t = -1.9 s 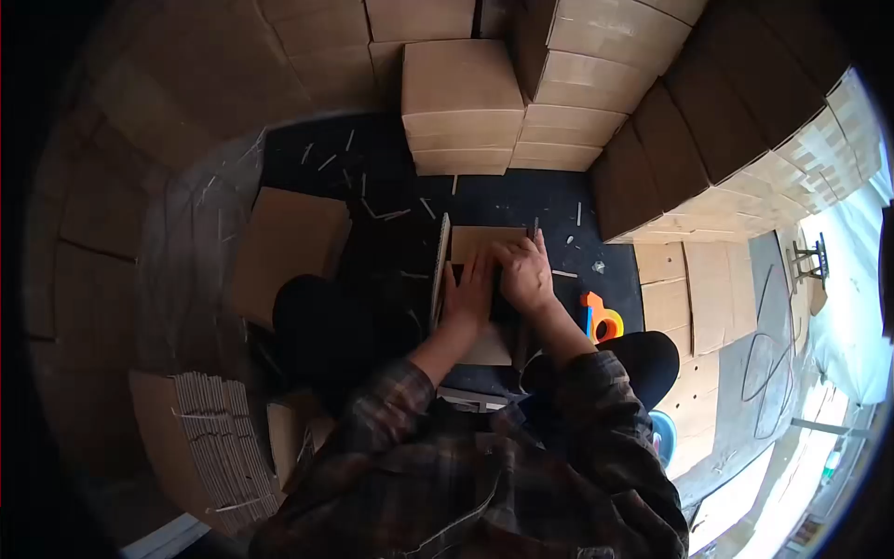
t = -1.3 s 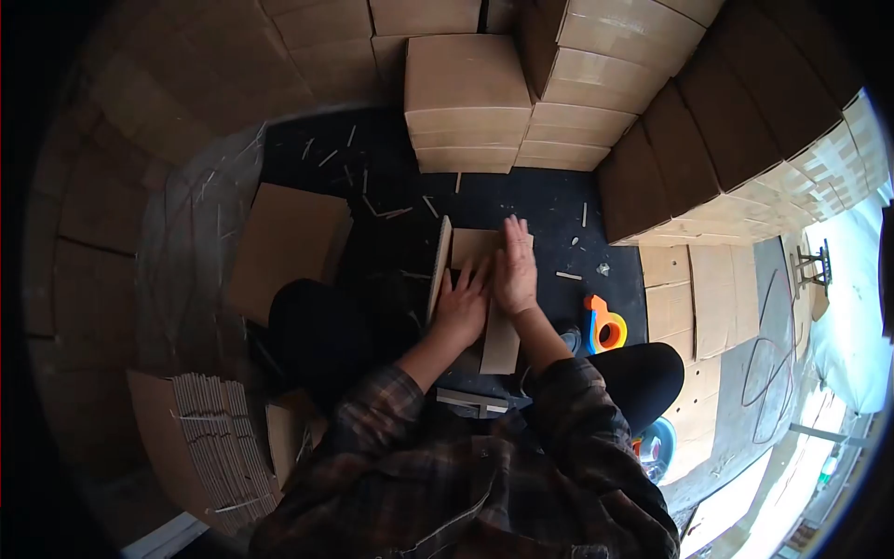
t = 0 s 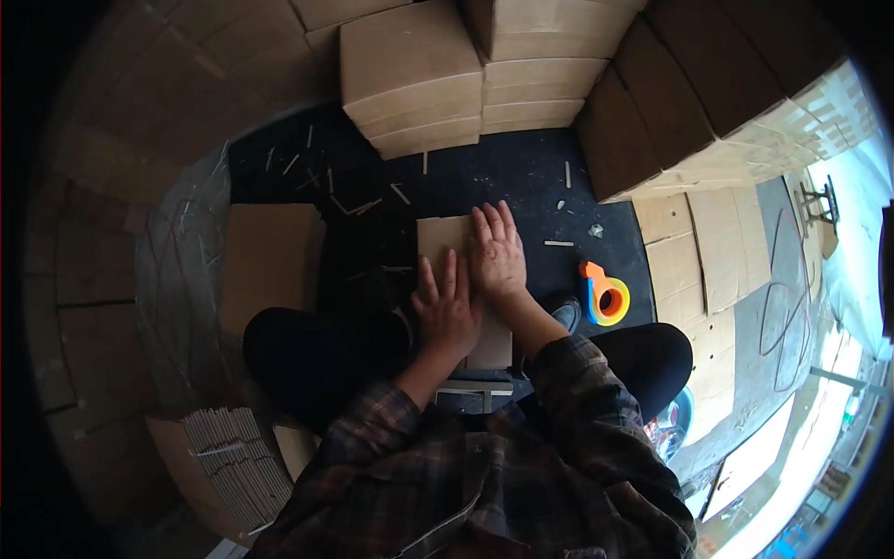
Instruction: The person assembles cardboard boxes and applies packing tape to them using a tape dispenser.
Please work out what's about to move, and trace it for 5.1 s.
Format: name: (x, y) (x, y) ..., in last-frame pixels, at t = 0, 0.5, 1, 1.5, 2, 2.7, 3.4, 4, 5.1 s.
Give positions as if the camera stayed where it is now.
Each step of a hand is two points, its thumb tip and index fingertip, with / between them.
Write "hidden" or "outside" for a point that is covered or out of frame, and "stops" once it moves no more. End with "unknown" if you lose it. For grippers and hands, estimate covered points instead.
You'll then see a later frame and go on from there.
blue and orange tape dispenser: (602, 293) (606, 290) (596, 257) (453, 252) (408, 259) (416, 258) (425, 258) (429, 255) (451, 257)
left hand: (479, 300)/(463, 258) (476, 302)/(463, 262) (477, 303)/(461, 263) (472, 304)/(459, 279) (428, 275)/(434, 273) (399, 244)/(410, 245) (380, 247)/(383, 252) (417, 247)/(422, 252) (488, 324)/(486, 282)
right hand: (473, 239)/(478, 209) (590, 290)/(608, 288) (594, 267)/(605, 275) (488, 232)/(502, 236) (441, 237)/(460, 237) (441, 243)/(469, 238) (445, 240)/(479, 241) (445, 241)/(480, 236) (447, 236)/(486, 234)

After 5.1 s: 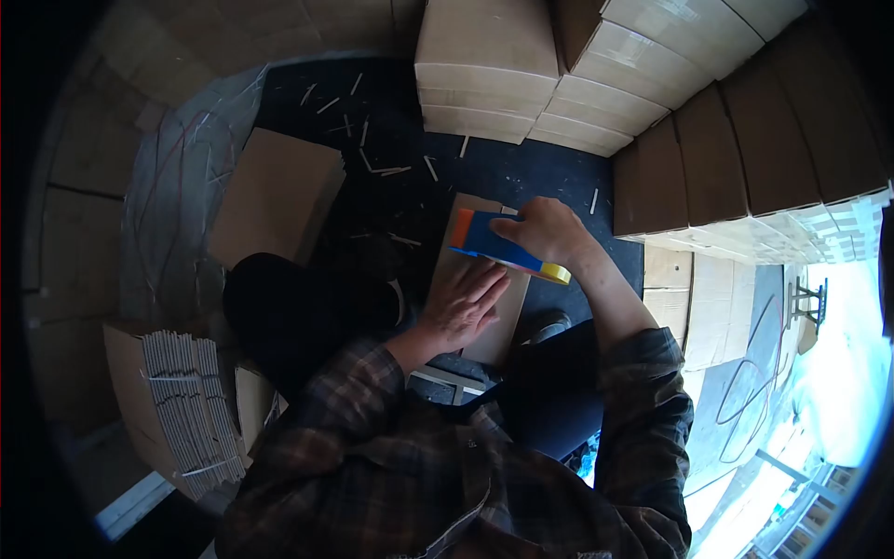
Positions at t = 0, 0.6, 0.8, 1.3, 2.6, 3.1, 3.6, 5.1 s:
blue and orange tape dispenser: (506, 245) (508, 243) (510, 248) (542, 256) (584, 270) (561, 258) (595, 286) (504, 335)
left hand: (496, 321)/(509, 279) (503, 346)/(525, 328) (509, 341)/(524, 324) (509, 329)/(521, 319) (505, 347)/(514, 324) (506, 348)/(526, 318) (505, 340)/(531, 310) (398, 278)/(405, 285)
right hand: (494, 223)/(528, 233) (496, 227)/(529, 235) (506, 235)/(532, 246) (553, 247)/(564, 251) (588, 265)/(596, 264) (541, 245)/(549, 239) (602, 279)/(617, 279) (498, 327)/(525, 327)

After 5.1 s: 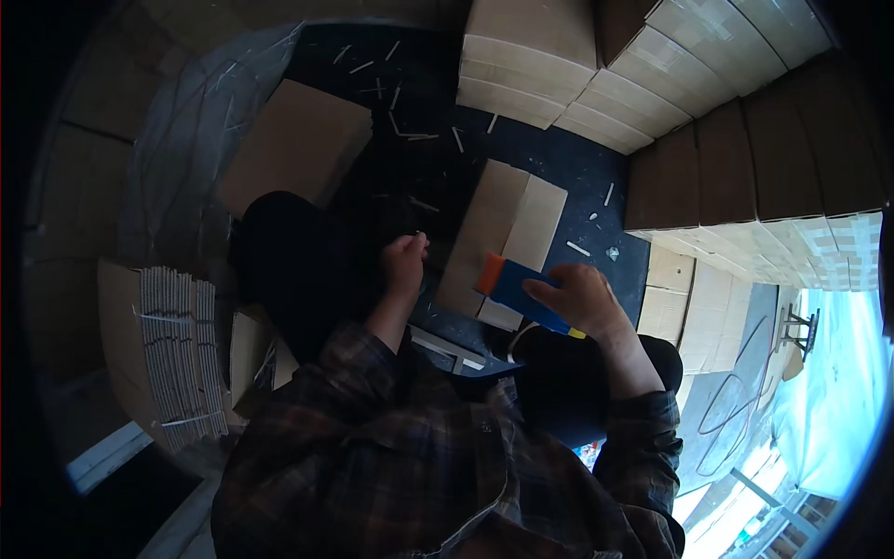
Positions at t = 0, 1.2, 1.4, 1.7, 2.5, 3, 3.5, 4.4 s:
blue and orange tape dispenser: (529, 293) (527, 288) (532, 288) (541, 294) (584, 314) (573, 301) (578, 302) (596, 200)
left hand: (421, 234)/(427, 242) (495, 305)/(481, 233) (492, 304)/(484, 229) (491, 304)/(486, 231) (493, 302)/(491, 231) (495, 303)/(485, 227) (492, 282)/(474, 236) (449, 266)/(435, 275)
right hand: (527, 283)/(549, 290) (523, 275)/(549, 284) (533, 276)/(558, 286) (547, 282)/(562, 288) (588, 308)/(595, 311) (567, 288)/(581, 289) (568, 281)/(576, 277) (584, 196)/(602, 202)

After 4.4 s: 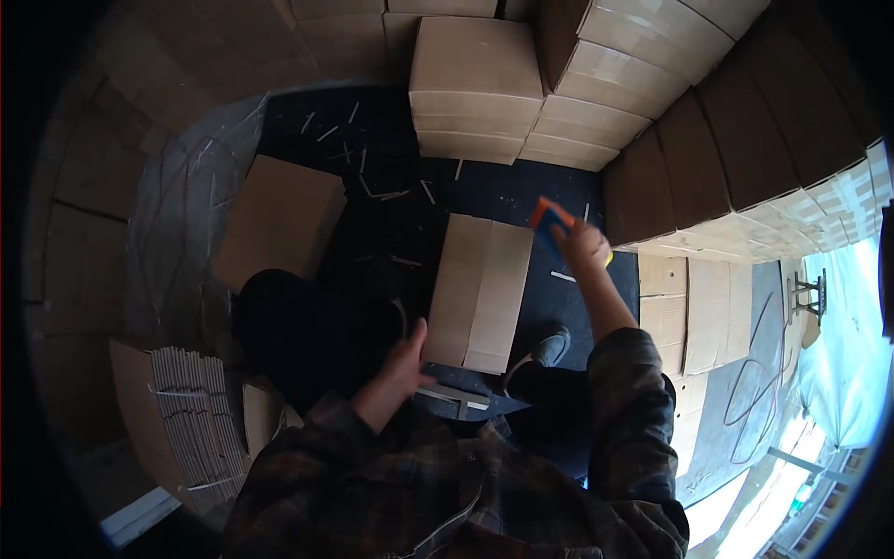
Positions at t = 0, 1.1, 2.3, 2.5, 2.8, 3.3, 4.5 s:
brown cardboard box: (478, 292) (501, 281) (489, 277) stops
blue and orange tape dispenser: (564, 231) (601, 294) (502, 289) (497, 281) (498, 278) (490, 270) (488, 268)
left hand: (428, 323)/(421, 330) (438, 255)/(429, 241) (452, 267)/(449, 264) (396, 248)/(399, 251) (389, 249)/(389, 252) (390, 251)/(392, 256) (428, 263)/(419, 251)
right hand: (550, 229)/(571, 231) (591, 285)/(611, 290) (515, 289)/(528, 281) (509, 279)/(527, 279) (506, 276)/(528, 278) (490, 269)/(519, 273) (485, 262)/(521, 266)

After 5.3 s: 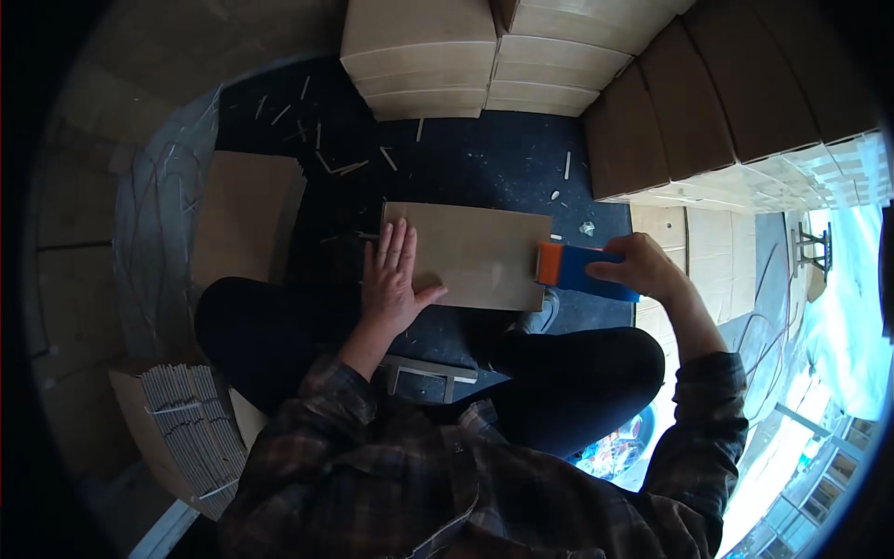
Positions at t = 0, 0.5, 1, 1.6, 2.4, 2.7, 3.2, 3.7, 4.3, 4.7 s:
brown cardboard box: (465, 256) (475, 254) (493, 250) (484, 250) (471, 249) (463, 253) (465, 251) (468, 249) (331, 163) outside
blue and orange tape dispenser: (587, 271) (590, 268) (631, 277) (584, 258) (590, 301) stops
left hand: (440, 291)/(410, 227) (555, 309)/(545, 234) (554, 305)/(544, 232) unknown
right hand: (586, 271)/(603, 262) (590, 267)/(607, 251) (636, 272)/(642, 268) (579, 251)/(595, 245) (581, 308)/(593, 304) (605, 222)/(601, 212) (547, 234)/(539, 232) (544, 233)/(552, 239) (492, 216)/(518, 145) (476, 48)/outside

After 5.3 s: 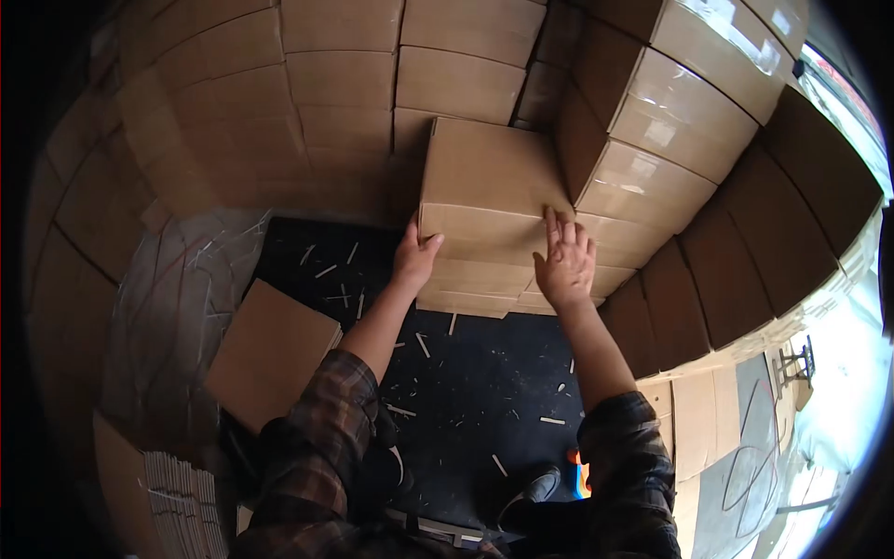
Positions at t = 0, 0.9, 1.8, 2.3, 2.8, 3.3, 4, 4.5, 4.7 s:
folded cardboard box blank: (271, 352) (271, 352) (283, 358) (287, 382) (235, 355) (536, 421) (505, 441) (497, 441) (494, 443)
left hand: (442, 234)/(420, 208) (258, 391)/(260, 396) (276, 431)/(276, 434) (283, 445)/(290, 440) (232, 444)/(218, 413) (476, 523)/(484, 495) (504, 488)/(499, 460) (487, 475)/(489, 458) (460, 443)/(456, 433)
right hand: (539, 258)/(552, 208) (603, 426)/(611, 405) (614, 431)/(616, 429) (610, 428)/(613, 425) (606, 430)/(606, 420) (572, 434)/(548, 411) (524, 429)/(538, 404) (527, 423)/(554, 381) (547, 455)/(575, 412)

